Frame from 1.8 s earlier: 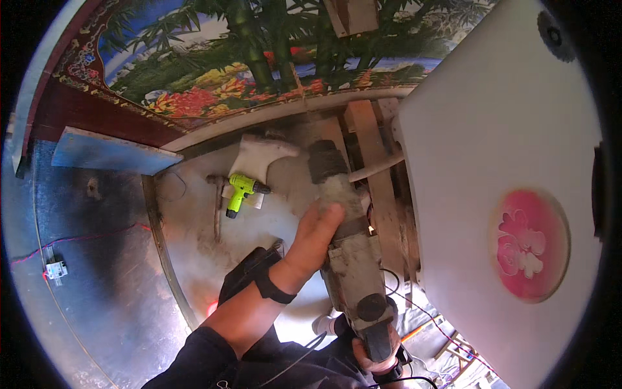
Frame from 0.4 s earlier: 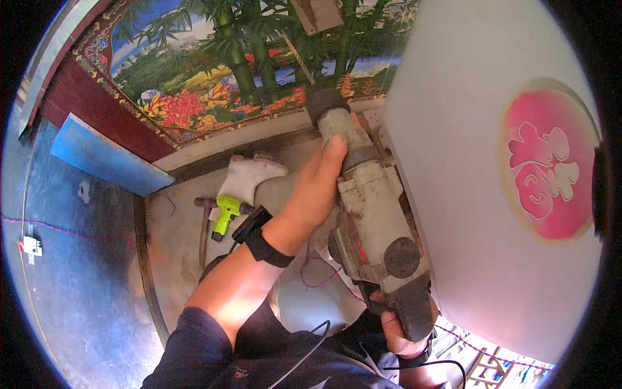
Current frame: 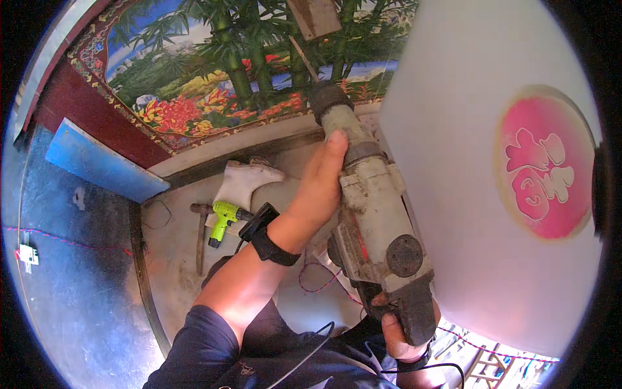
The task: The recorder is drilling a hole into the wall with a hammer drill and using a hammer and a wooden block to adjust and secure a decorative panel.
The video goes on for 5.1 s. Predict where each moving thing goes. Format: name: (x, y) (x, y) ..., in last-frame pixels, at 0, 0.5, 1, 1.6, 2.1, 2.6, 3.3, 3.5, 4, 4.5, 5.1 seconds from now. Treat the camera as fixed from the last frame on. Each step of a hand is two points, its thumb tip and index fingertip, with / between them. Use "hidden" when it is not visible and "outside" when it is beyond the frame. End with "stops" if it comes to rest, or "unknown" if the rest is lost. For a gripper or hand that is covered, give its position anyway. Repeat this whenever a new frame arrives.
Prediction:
grey hammer drill: (374, 202) (362, 199) (360, 195) (365, 189) (366, 186) (358, 201) (351, 196) (351, 195) (352, 195) (345, 195) (341, 194)
left hand: (337, 133)/(363, 134) (320, 125)/(350, 131) (316, 121)/(349, 129) (320, 166)/(339, 138) (336, 193)/(337, 164) (334, 195)/(318, 168) (300, 173)/(308, 169) (305, 170)/(315, 169) (308, 173)/(316, 170) (312, 178)/(309, 168) (308, 175)/(305, 166)
right hand: (383, 319)/(387, 297) (372, 317)/(376, 296) (368, 316)/(373, 295) (376, 310)/(383, 287) (390, 305)/(398, 278) (366, 327)/(374, 300) (362, 325)/(369, 292) (362, 323)/(371, 290) (365, 320)/(371, 292) (365, 317)/(365, 299) (362, 315)/(361, 295)

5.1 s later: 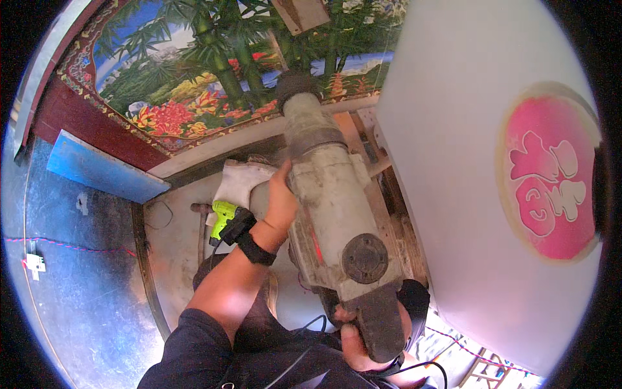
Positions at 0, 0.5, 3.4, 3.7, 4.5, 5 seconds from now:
grey hammer drill: (333, 197) (327, 197) (323, 184) (321, 184) (320, 181) (330, 181)
right hand: (349, 326)/(348, 307) (348, 329)/(347, 313) (338, 315)/(339, 300) (340, 317)/(342, 299) (348, 314)/(348, 302) (360, 314)/(362, 299)

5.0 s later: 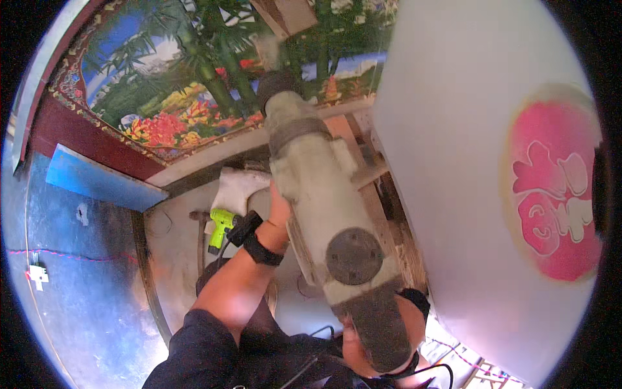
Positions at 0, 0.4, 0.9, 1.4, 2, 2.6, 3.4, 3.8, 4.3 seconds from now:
grey hammer drill: (322, 191) (317, 189) (340, 194) (333, 183) (341, 180) (335, 185) (332, 171) (331, 166) (331, 164)
left hand: (297, 174)/(312, 170) (293, 167)/(311, 163) (311, 166)/(323, 164) (299, 167)/(311, 166) (312, 168)/(324, 166) (310, 157)/(322, 155) (303, 153)/(316, 151) (304, 154)/(316, 152) (307, 150)/(318, 147)
right hand: (352, 329)/(353, 315) (351, 327)/(347, 313) (361, 325)/(375, 303) (360, 317)/(366, 299) (365, 324)/(371, 311) (367, 321)/(376, 301) (359, 314)/(364, 304) (356, 312)/(360, 291) (361, 306)/(357, 295)

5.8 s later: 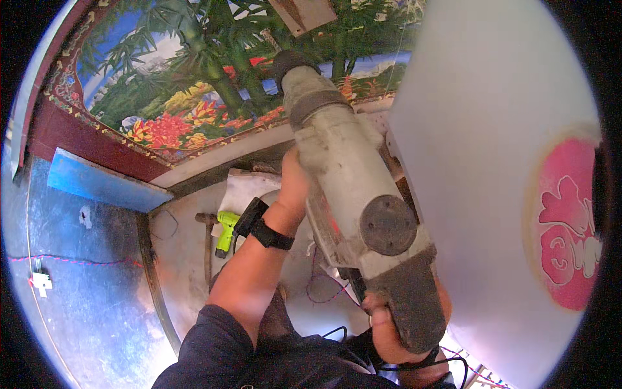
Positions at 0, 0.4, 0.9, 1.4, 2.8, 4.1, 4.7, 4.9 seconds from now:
grey hammer drill: (347, 167) (349, 161) (382, 199) (372, 177) (377, 380) outside (492, 385) (471, 378)
left hand: (316, 153)/(326, 149) (322, 149)/(328, 140) (350, 186)/(350, 169) (336, 173)/(330, 152) (325, 371)/(312, 348) outside outside outside
right hand: (371, 311)/(373, 290) (369, 307)/(377, 283) (402, 337)/(404, 323) (382, 319)/(387, 299) unknown

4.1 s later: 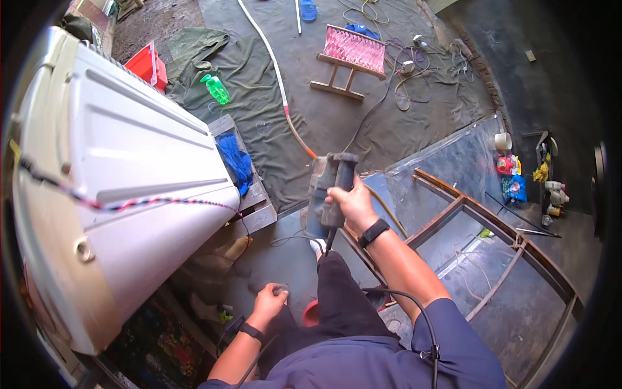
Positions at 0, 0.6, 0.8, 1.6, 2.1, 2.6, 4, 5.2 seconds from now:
grey hammer drill: (328, 190) (321, 109) (320, 126) (333, 153) (333, 153) (333, 153) hidden hidden
yellow wall plug: outside outside outside outside outside outside (155, 372) (136, 325)
left hand: (286, 292)/(278, 287) (285, 288)/(279, 287) (285, 288)/(279, 286) (293, 283)/(288, 281) (253, 307)/(247, 301) (229, 365)/(227, 361) (160, 376)/(157, 377) (141, 325)/(140, 327)
right hand: (330, 190)/(337, 176) (334, 109)/(336, 105) (339, 132)/(335, 130) (350, 174)/(353, 174) (319, 267)/(320, 255) (285, 302)/(288, 291) (138, 316)/(122, 302) (127, 320)/(115, 310)

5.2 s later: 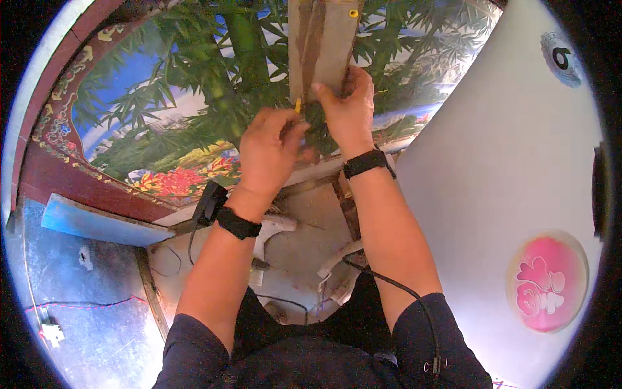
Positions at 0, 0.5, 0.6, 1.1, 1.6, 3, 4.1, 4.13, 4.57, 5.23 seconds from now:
yellow wall plug: (297, 107) (297, 108) (294, 107) (296, 112) (296, 111) (319, 120) hidden hidden (321, 108) (321, 108)
left hand: (302, 128)/(295, 121) (303, 125)/(293, 120) (299, 124)/(288, 119) (311, 125)/(292, 114) (310, 126)/(297, 114) (332, 130)/(301, 105) (314, 111)/(296, 102) (315, 113)/(297, 103) (301, 136)/(284, 123) (303, 128)/(288, 117)
right hand: (316, 85)/(349, 68) (312, 87)/(341, 72) (312, 87)/(341, 73) (322, 84)/(341, 78) (332, 78)/(317, 86) (352, 88)/(324, 83) (350, 89)/(326, 85) (352, 89)/(327, 85) (348, 88)/(332, 88) (335, 93)/(333, 90)

